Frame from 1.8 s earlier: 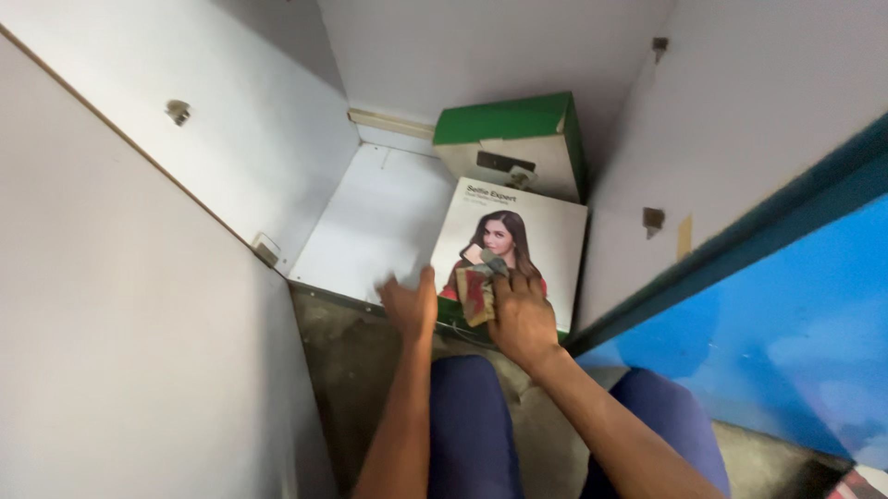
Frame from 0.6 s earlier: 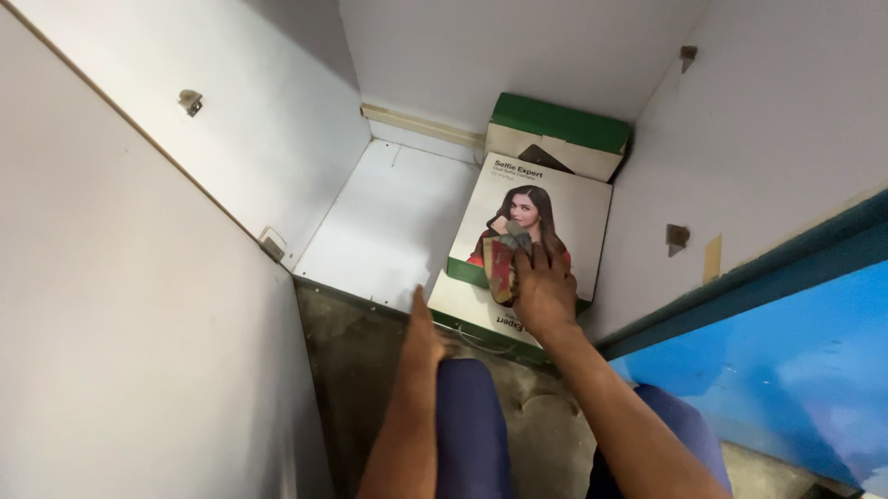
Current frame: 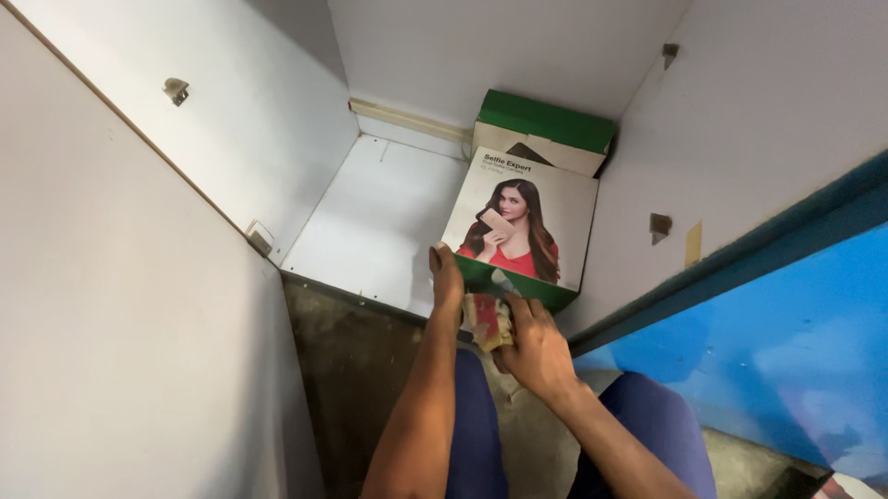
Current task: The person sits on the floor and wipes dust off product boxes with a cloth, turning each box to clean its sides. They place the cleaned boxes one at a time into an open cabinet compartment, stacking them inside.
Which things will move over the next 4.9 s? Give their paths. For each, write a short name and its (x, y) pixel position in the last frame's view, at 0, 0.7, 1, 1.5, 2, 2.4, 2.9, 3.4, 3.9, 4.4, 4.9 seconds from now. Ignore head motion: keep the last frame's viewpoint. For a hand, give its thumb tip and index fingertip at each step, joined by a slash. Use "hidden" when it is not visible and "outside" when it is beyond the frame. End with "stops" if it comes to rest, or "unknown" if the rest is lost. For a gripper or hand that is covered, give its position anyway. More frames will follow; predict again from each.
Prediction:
red and beige cleaning cloth: (488, 317) (566, 388) (715, 444) outside outside outside outside outside outside outside outside
green and white Selfie Expert box: (520, 229) (530, 276) stops
left hand: (438, 237)/(433, 240) (421, 235)/(433, 253) (444, 280)/(455, 283) outside outside outside outside outside outside outside outside
right hand: (503, 343)/(508, 293) (568, 400)/(569, 359) (719, 436)/(725, 408) outside outside outside outside outside outside outside outside

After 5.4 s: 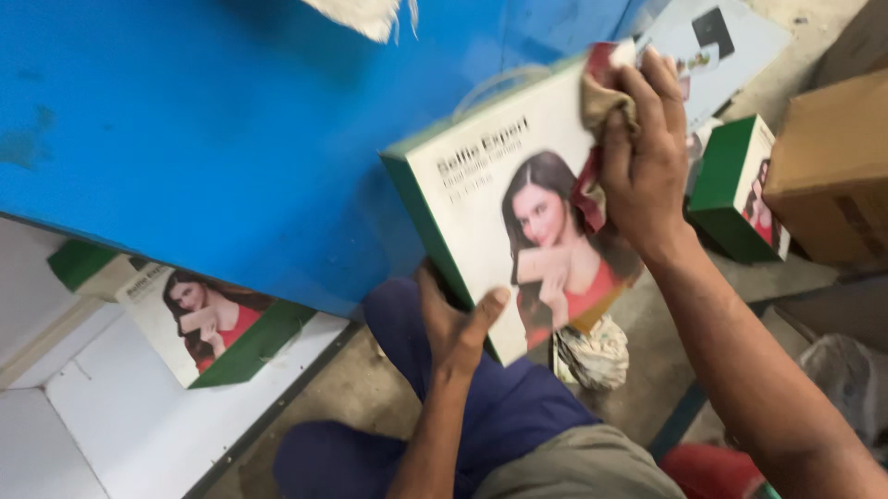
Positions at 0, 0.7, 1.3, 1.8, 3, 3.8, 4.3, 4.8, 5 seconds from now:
red and beige cleaning cloth: (605, 118) (588, 294) (704, 207) (623, 231) (664, 152) (685, 256) (725, 240) (633, 298) (724, 266)
green and white Selfie Expert box: (516, 211) (541, 152) (561, 200) (570, 217) (596, 258) (572, 203) (577, 158) (595, 138) (613, 139)
left hand: (504, 292)/(452, 243) (539, 258)/(482, 234) (517, 233)/(490, 204) (537, 264)/(496, 240) (542, 334)/(501, 266) (546, 291)/(485, 227) (540, 250)/(480, 191) (570, 263)/(497, 210) (525, 230)/(492, 195)
right hand: (611, 115)/(616, 78) (625, 246)/(597, 233) (677, 223)/(678, 222) (619, 228)/(617, 185) (660, 141)/(642, 146) (672, 227)/(650, 214) (715, 198)/(684, 188) (629, 267)/(609, 245) (707, 227)/(686, 211)

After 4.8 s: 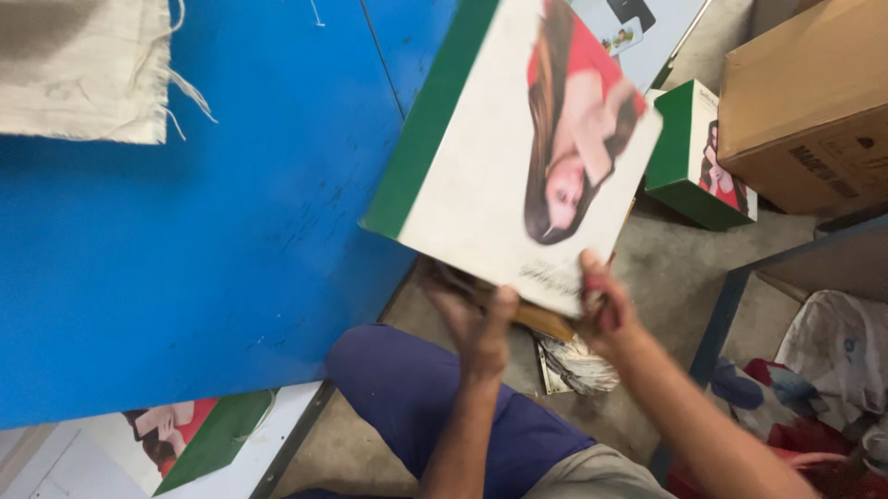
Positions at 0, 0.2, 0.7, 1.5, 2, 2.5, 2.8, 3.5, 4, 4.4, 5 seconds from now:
red and beige cleaning cloth: (601, 298) (686, 246) (672, 176) (492, 322) (611, 144) (539, 250) (442, 348) (169, 456) outside (220, 477) (286, 458)
green and white Selfie Expert box: (516, 146) (537, 142) (545, 149) (528, 201) (513, 262) (424, 340) (326, 398) outside outside (13, 474) outside
left hand: (508, 290)/(426, 244) (452, 266)/(421, 227) (564, 254)/(511, 227) (489, 299)/(528, 264) (452, 349)/(486, 329) outside/(277, 466) outside outside outside (37, 461)/outside (72, 419)/(13, 423)
right hand: (588, 267)/(567, 245) (659, 209)/(638, 194) (686, 162)/(636, 147) (515, 334)/(478, 300) (605, 150)/(595, 148) (536, 319)/(514, 275) (430, 411)/(425, 335) (180, 458)/(103, 454) outside (235, 488)/(215, 475) (298, 480)/(283, 469)

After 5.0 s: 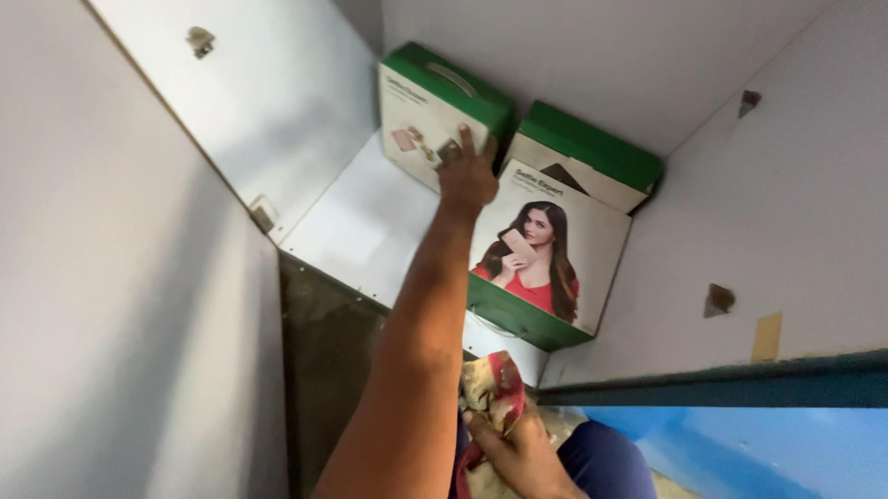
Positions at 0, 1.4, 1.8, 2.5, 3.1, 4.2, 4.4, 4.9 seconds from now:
red and beige cleaning cloth: (491, 399) (565, 464) outside outside outside outside outside outside
green and white Selfie Expert box: (441, 118) (630, 303) stops
left hand: (494, 172)/(492, 131) (487, 305)/(503, 310) outside outside outside outside outside outside
right hand: (473, 420)/(476, 394) (553, 456)/(540, 440) outside outside outside outside outside outside

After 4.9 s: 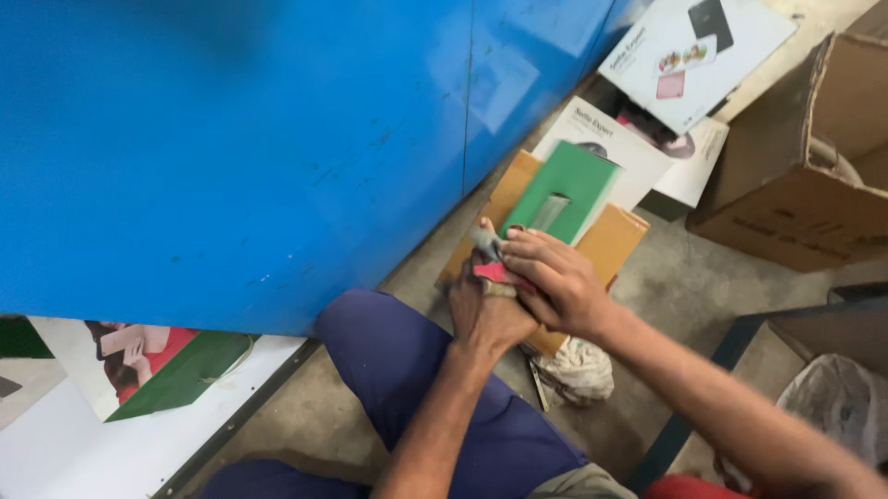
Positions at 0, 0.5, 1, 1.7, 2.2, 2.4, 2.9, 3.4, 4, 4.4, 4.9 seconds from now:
red and beige cleaning cloth: (493, 261) (475, 259) (597, 167) (710, 219) (688, 248) (688, 241) (588, 372) (671, 131) (626, 228) (598, 289) (541, 301)
green and white Selfie Expert box: (558, 208) (554, 231) (540, 241) (587, 232) (596, 171) (582, 168) (624, 188) (529, 256) (578, 240) (551, 206) (569, 258)
left hand: (542, 288)/(494, 228) (519, 299)/(454, 250) (542, 288)/(497, 217) (537, 312)/(480, 232) (532, 282)/(448, 210) (544, 275)/(449, 215) (480, 240)/(512, 218) (477, 321)/(533, 304) (463, 276)/(490, 263) (476, 248)/(452, 238) (514, 290)/(460, 243)
right hand: (520, 277)/(517, 260) (508, 283)/(486, 251) (604, 156)/(587, 154) (661, 169)/(631, 157) (624, 191)/(605, 172) (615, 204)/(601, 186) (564, 299)/(549, 290) (655, 159)/(671, 114) (566, 290)/(550, 281) (595, 308)/(601, 275) (534, 262)/(515, 224)

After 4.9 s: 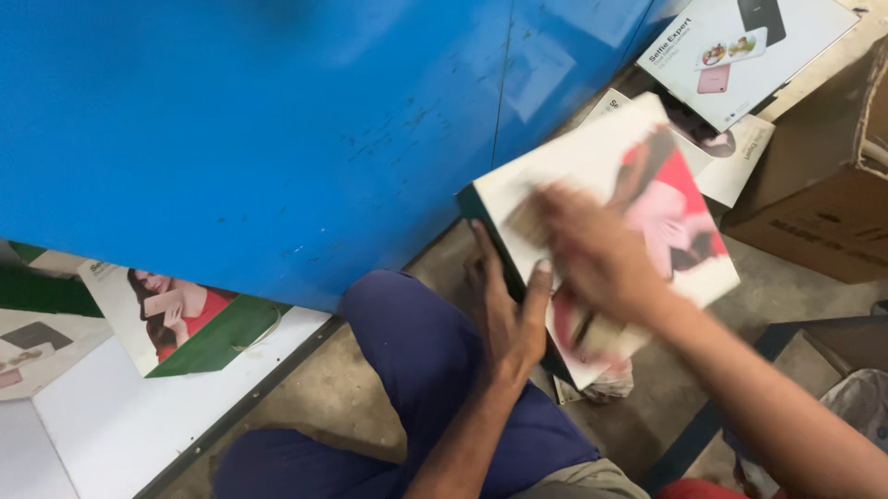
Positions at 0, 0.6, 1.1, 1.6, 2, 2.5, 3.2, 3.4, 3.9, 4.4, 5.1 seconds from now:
red and beige cleaning cloth: (569, 284) (578, 185) (454, 305) (330, 373) (315, 335) (335, 366) (344, 365) (390, 338) (661, 222) (676, 217) (649, 203)
green and white Selfie Expert box: (604, 236) (429, 330) outside outside (46, 358) (53, 315) (116, 315) stops
green and white Selfie Expert box: (614, 136) (614, 136) (614, 136) (614, 136) (614, 136) (614, 136) (614, 136) (614, 136) (614, 136) (635, 164) (622, 150)
left hand: (542, 273)/(490, 224) (349, 392)/(309, 324) outside outside (151, 325)/(173, 365) (147, 319)/(166, 330) (145, 359)/(158, 364) (269, 332)/(280, 322) (498, 247)/(495, 241) (500, 273)/(493, 264) (506, 275)/(494, 266)
right hand: (564, 245)/(547, 206) (556, 200)/(529, 160) (474, 353)/(451, 321) (279, 375)/(282, 374) (297, 317)/(290, 328) (304, 360)/(305, 362) (314, 352)/(310, 359) (367, 317)/(361, 330) (650, 197)/(652, 190) (665, 201)/(673, 205) (650, 180)/(647, 184)

